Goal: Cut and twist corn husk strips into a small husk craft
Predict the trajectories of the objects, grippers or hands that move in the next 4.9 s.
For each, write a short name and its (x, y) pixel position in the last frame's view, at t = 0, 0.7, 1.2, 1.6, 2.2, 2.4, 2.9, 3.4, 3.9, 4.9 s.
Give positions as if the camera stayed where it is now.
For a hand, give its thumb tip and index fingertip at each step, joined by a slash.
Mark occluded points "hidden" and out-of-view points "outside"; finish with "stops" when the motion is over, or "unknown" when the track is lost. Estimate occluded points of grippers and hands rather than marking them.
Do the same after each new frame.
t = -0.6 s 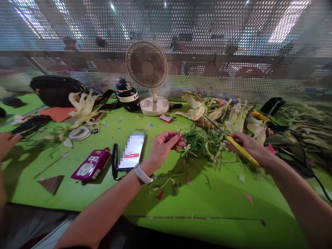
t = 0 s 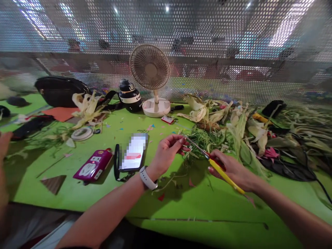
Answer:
scissors with red and yellow handles: (213, 164) (214, 165) (217, 151) (220, 145) (229, 145) stops
small corn husk craft: (185, 142) (187, 143) (187, 145) (192, 153) (192, 150) (191, 150) (190, 150) (190, 149) (192, 149) (187, 140)
left hand: (187, 140)/(185, 140) (190, 142)/(188, 144) (189, 142)/(187, 142) (195, 148)/(194, 147) (193, 149)/(192, 149) (192, 149)/(191, 151) (190, 148)/(188, 151) (191, 148)/(189, 151) (190, 144)/(190, 147) (185, 144)/(180, 129)
right hand: (205, 169)/(212, 166) (205, 168)/(214, 168) (209, 154)/(220, 157) (222, 142)/(220, 143) (194, 147)/(195, 149) (193, 148)/(192, 148) (192, 148)/(192, 149) (194, 151)/(190, 149) (196, 147)/(195, 149) (198, 148)/(194, 150)

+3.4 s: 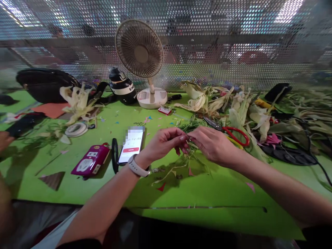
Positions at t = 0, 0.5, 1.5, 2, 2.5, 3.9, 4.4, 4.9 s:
small corn husk craft: (188, 140) (190, 140) (185, 130) (186, 130) (185, 133) (191, 133) stops
left hand: (188, 138)/(187, 142) (188, 135)/(188, 138) (183, 134)/(177, 119) (188, 137)/(185, 132) (190, 138)/(185, 134) (192, 139)/(189, 137) stops
right hand: (193, 142)/(188, 139) (195, 137)/(193, 139) (196, 138)/(193, 141) (196, 137)/(193, 139) (196, 141)/(192, 143) (199, 134)/(196, 135) (194, 136)/(192, 140) (194, 137)/(192, 140)

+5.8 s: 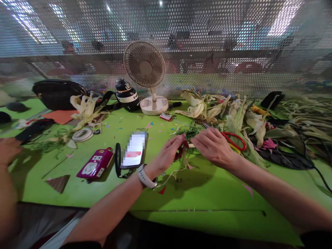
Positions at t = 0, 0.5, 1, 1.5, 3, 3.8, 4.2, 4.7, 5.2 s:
small corn husk craft: (188, 145) (187, 147) (187, 146) (187, 142) (189, 142) (190, 140) (190, 139) (191, 139) (188, 137)
left hand: (184, 137)/(186, 145) (184, 142)/(186, 143) (189, 142)/(186, 150) (187, 144)/(186, 150) (193, 148)/(188, 140) (193, 148)/(190, 144) (190, 145)/(189, 142) (192, 146)/(189, 143) (188, 141)/(186, 139)
right hand: (196, 144)/(190, 145) (196, 146)/(190, 147) (196, 146)/(189, 144) (191, 146)/(189, 142) (195, 140)/(192, 142) (195, 139)/(193, 141) (195, 141)/(192, 143) (194, 142)/(192, 145) (190, 138)/(189, 142)

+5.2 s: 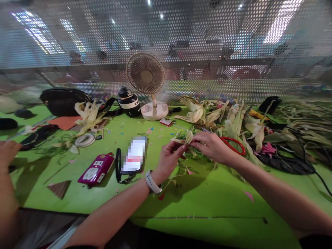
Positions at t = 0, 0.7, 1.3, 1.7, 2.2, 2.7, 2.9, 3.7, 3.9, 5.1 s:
small corn husk craft: (187, 141) (178, 136) (179, 137) (180, 138) (181, 138) (181, 139) (179, 141) (177, 142) (178, 142) (180, 143)
left hand: (187, 146)/(185, 144) (179, 137)/(178, 140) (183, 140)/(182, 142) (180, 139)/(180, 140) (182, 141)/(183, 141) (184, 142)/(183, 143) (184, 142)/(183, 144) (182, 144)/(178, 147) (181, 143)/(179, 145) (181, 141)/(179, 144)
right hand: (190, 143)/(188, 146) (180, 139)/(181, 142) (178, 135)/(182, 137) (181, 143)/(181, 138) (183, 144)/(182, 140) (182, 136)/(184, 138) (179, 136)/(186, 143) (177, 136)/(184, 145) (179, 135)/(185, 142) (181, 139)/(182, 139)

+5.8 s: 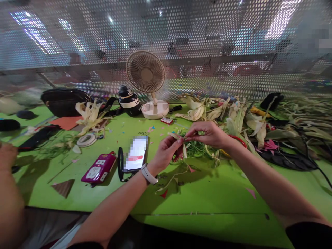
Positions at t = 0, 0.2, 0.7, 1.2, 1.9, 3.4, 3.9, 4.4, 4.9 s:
left hand: (183, 140)/(182, 144) (183, 140)/(182, 143) (185, 144)/(181, 146) (187, 144)/(184, 147) (187, 146)/(181, 149) (186, 148)/(179, 131) (188, 148)/(186, 140) (187, 148)/(184, 140) (185, 147)/(186, 140)
right hand: (187, 141)/(186, 139) (188, 141)/(186, 140) (187, 142)/(186, 141) (186, 140)/(186, 140) (187, 144)/(183, 146) (191, 142)/(190, 145) (191, 143)/(190, 146) (191, 143)/(189, 146) (193, 141)/(192, 145)

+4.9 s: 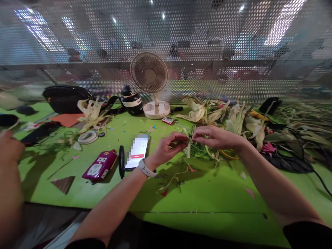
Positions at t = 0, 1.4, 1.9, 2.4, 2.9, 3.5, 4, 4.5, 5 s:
small corn husk craft: (189, 140) (188, 140) (186, 142) (186, 142) (184, 140) (181, 136) (161, 137) (166, 137) (182, 120)
thin corn husk strip: hidden hidden hidden hidden hidden hidden (192, 169) (205, 150) (211, 119)
left hand: (187, 146)/(188, 139) (190, 146)/(187, 135) (190, 143)/(188, 145) (188, 141)/(189, 144) (188, 141)/(186, 144) (182, 137)/(182, 139) (163, 134)/(164, 136) (168, 134)/(169, 137) (184, 117)/(186, 121)
right hand: (195, 141)/(194, 144) (192, 141)/(190, 144) (190, 142)/(190, 146) (191, 139)/(189, 144) (190, 141)/(187, 142) (190, 135)/(188, 138) (193, 165)/(195, 168) (202, 146)/(197, 142) (206, 116)/(202, 112)

